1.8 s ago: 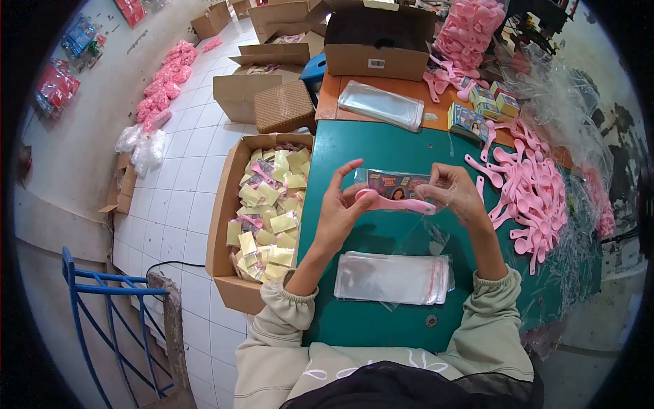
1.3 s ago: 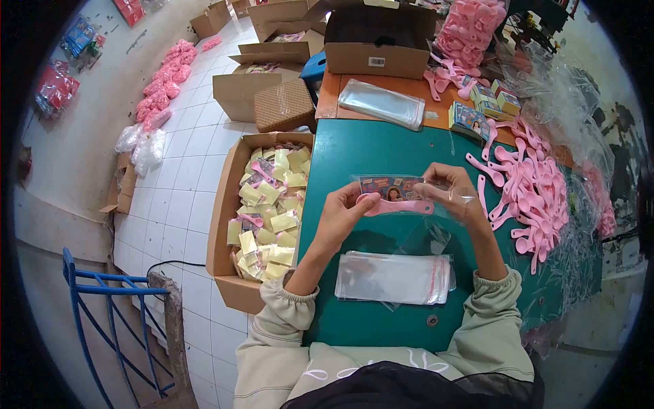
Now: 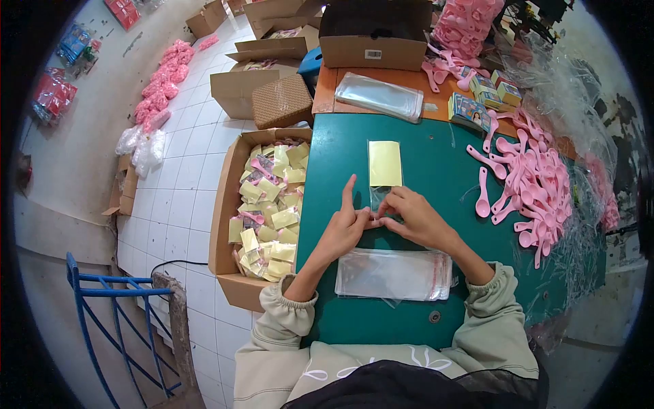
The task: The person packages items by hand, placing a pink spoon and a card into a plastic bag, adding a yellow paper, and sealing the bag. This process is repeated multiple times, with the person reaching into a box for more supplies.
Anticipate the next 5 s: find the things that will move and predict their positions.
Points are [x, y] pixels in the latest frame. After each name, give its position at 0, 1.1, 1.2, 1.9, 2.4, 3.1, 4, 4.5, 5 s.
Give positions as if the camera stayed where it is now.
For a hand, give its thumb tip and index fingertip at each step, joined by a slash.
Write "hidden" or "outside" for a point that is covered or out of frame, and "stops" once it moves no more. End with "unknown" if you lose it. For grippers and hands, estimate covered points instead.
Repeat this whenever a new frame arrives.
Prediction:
clear plastic bag: [385, 179] [383, 183] [383, 186] [388, 192] [387, 181] [383, 181] hidden hidden hidden
clear plastic bag: [424, 235] [424, 235] [424, 235] [424, 235] [424, 235] [424, 235] [424, 235] [419, 225] [417, 223]
pink plastic spoon: [482, 193] [482, 193] [482, 193] [482, 193] [482, 193] [482, 193] [478, 194] [465, 187] [456, 191]
left hand: [366, 209]/[352, 179] [373, 203]/[372, 180] [371, 205]/[373, 184] [369, 206]/[376, 206] [379, 211]/[374, 207] [374, 208]/[367, 204] [395, 220]/[381, 209] [413, 222]/[406, 210] [410, 218]/[405, 198]
right hand: [384, 222]/[385, 212] [425, 220]/[431, 212] [474, 207]/[478, 197] [408, 210]/[410, 199] [408, 203]/[409, 202] [403, 196]/[407, 192] [473, 173]/[473, 163] [477, 167]/[484, 153] [470, 165]/[480, 161]

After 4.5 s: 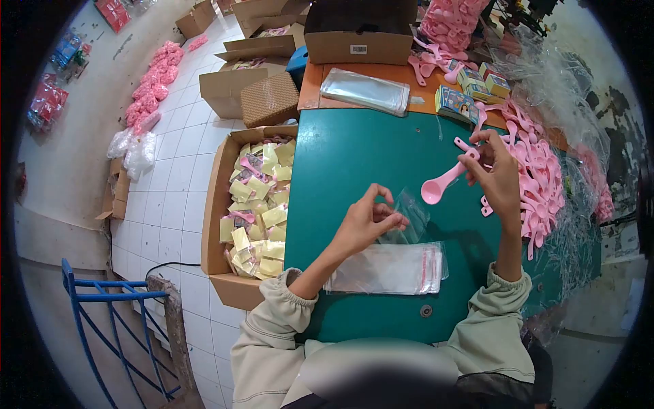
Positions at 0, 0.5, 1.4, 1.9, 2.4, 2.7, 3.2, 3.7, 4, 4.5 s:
clear plastic bag: [405, 218] [403, 216] [378, 185] [378, 188] [383, 218] [382, 234] [393, 232] [386, 222] [395, 220] [391, 196]
pink plastic spoon: [449, 177] [438, 181] [367, 213] [359, 218] [367, 237] [367, 250] [374, 248] [372, 241] [377, 240] [382, 204]
picture card with yellow back: hidden hidden [453, 100] [461, 100] [412, 215] [403, 227] [402, 225] [401, 218] [404, 213] [389, 192]
left hand: [400, 215]/[392, 203] [397, 210]/[391, 191] [358, 176]/[380, 180] [360, 182]/[380, 186] [381, 207]/[389, 206] [390, 221]/[395, 204] [389, 216]/[396, 197] [392, 207]/[397, 180] [391, 210]/[383, 176] [361, 204]/[357, 170]
right hand: [463, 157]/[470, 143] [456, 155]/[466, 151] [457, 102]/[455, 105] [477, 102]/[482, 94] [429, 209]/[426, 192] [403, 229]/[410, 209] [405, 227]/[408, 208] [419, 210]/[407, 197] [407, 213]/[407, 203] [411, 189]/[419, 186]

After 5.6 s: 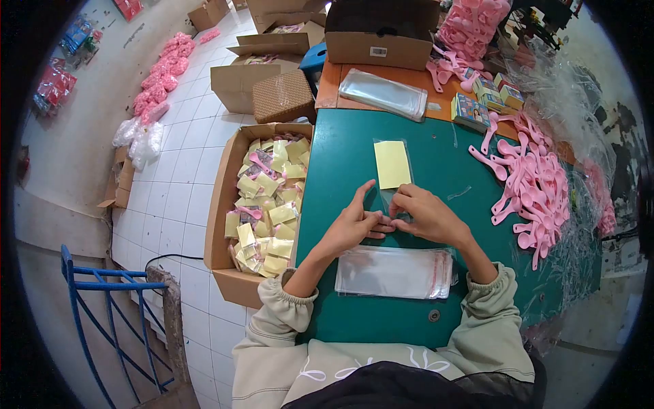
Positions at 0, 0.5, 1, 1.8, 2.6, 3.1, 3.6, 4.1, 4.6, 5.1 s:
clear plastic bag: [393, 179] [393, 187] [392, 193] [396, 197] [396, 185] [395, 187] [257, 209] hidden hidden hidden
pink plastic spoon: hidden hidden [402, 201] [406, 204] [409, 210] [405, 213] hidden hidden hidden hidden
picture card with yellow back: [392, 165] [391, 172] [390, 173] [394, 177] [396, 182] [393, 184] [254, 203] hidden hidden hidden
clear plastic bag: hidden hidden hidden hidden hidden hidden [395, 273] [403, 272] [410, 229] [403, 221]
pink plastic spoon: [488, 162] [488, 162] [488, 162] [488, 162] [488, 162] [488, 162] [483, 161] [508, 156] [466, 188] [440, 195]
left hand: [378, 212]/[372, 185] [381, 207]/[371, 180] [377, 211]/[375, 186] [371, 215]/[379, 204] [386, 215]/[380, 211] [384, 214]/[381, 191] [243, 228]/[235, 209] [420, 264]/[416, 251] [406, 227]/[403, 216] [403, 220]/[402, 204]
right hand: [396, 224]/[398, 213] [388, 232]/[389, 224] [487, 203]/[493, 199] [415, 213]/[416, 205] [415, 206]/[416, 205] [420, 203]/[417, 193] [491, 169]/[494, 156] [500, 159]/[496, 151] [467, 180]/[467, 170] [454, 182]/[465, 164]

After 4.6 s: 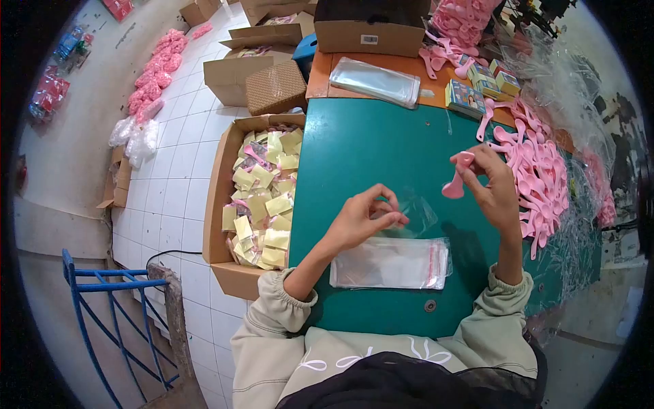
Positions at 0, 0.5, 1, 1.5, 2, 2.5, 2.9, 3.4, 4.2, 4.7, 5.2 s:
clear plastic bag: [405, 218] [398, 210] [397, 200] [390, 184] [391, 189] [395, 204] [393, 200] [407, 228] [414, 197] [382, 183] [382, 189]
pink plastic spoon: [459, 176] [432, 183] [411, 192] [361, 207] [360, 216] [362, 231] [364, 229] [391, 244] [396, 207] [388, 198] [386, 204]
picture card with yellow back: hidden hidden hidden [466, 97] [451, 115] [429, 182] [439, 190] [416, 230] [397, 191] [376, 170] [373, 178]
left hand: [399, 216]/[395, 205] [395, 209]/[394, 193] [386, 189]/[399, 197] [363, 171]/[382, 171] [365, 179]/[384, 179] [373, 198]/[390, 203] [377, 195]/[394, 202] [407, 225]/[414, 209] [362, 200]/[363, 167] [364, 219]/[359, 186] [367, 218]/[363, 185]
right hand: [460, 167]/[460, 157] [446, 169]/[458, 151] [430, 181]/[446, 163] [477, 96]/[483, 98] [475, 103]/[477, 98] [460, 170]/[466, 163] [473, 179]/[480, 173] [427, 234]/[436, 219] [424, 200]/[431, 198] [386, 232]/[385, 216] [378, 242]/[381, 231]

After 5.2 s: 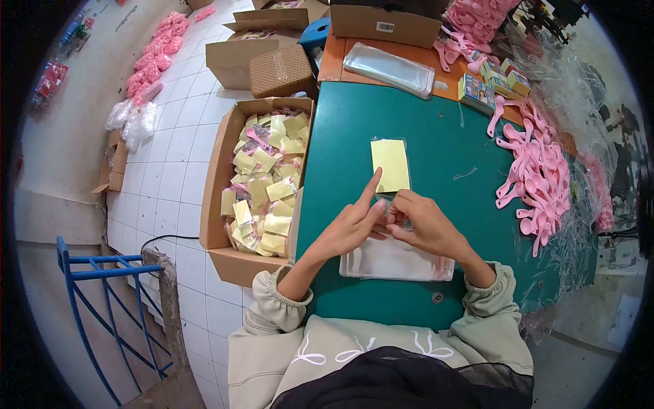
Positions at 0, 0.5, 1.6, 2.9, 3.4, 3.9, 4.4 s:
clear plastic bag: [391, 178] [387, 182] [403, 181] [363, 169] hidden hidden hidden
pink plastic spoon: [401, 193] [398, 199] [417, 195] [376, 200] hidden hidden hidden
picture card with yellow back: [390, 166] [388, 168] [398, 169] [362, 165] hidden hidden hidden
clear plastic bag: hidden hidden hidden hidden [402, 255] [404, 255] [416, 212]
pink plastic spoon: hidden hidden hidden hidden hidden [529, 117] [465, 190]
left hand: [383, 206]/[378, 172] [372, 203]/[373, 172] [386, 215]/[387, 202] [349, 206]/[347, 175] [324, 193]/[314, 163] [427, 235]/[429, 221] [418, 203]/[418, 190]
right hand: [392, 231]/[395, 220] [433, 232]/[436, 221] [423, 206]/[425, 199] [475, 132]/[479, 126] [500, 129]/[510, 133] [532, 122]/[538, 121] [480, 170]/[482, 162]

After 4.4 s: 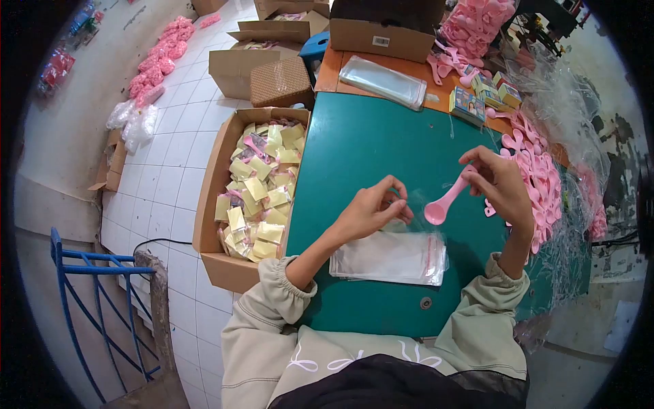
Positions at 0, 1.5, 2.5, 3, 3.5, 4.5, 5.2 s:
clear plastic bag: [403, 215] [400, 207] [368, 169] [371, 187] [391, 188] [390, 186] [405, 211]
pink plastic spoon: [451, 194] [425, 192] [349, 194] [356, 207] [372, 205] [377, 199] [394, 225]
picture card with yellow back: hidden hidden [470, 105] [451, 192] [443, 181] [436, 186] [411, 209]
left hand: [405, 207]/[405, 195] [400, 195]/[404, 188] [345, 157]/[366, 162] [382, 167]/[394, 174] [401, 172]/[407, 180] [396, 174]/[400, 178] [413, 206]/[399, 165]
right hand: [465, 174]/[467, 167] [447, 165]/[454, 160] [486, 107]/[494, 111] [470, 175]/[471, 169] [473, 178]/[473, 168] [466, 185]/[466, 181] [422, 212]/[425, 204]

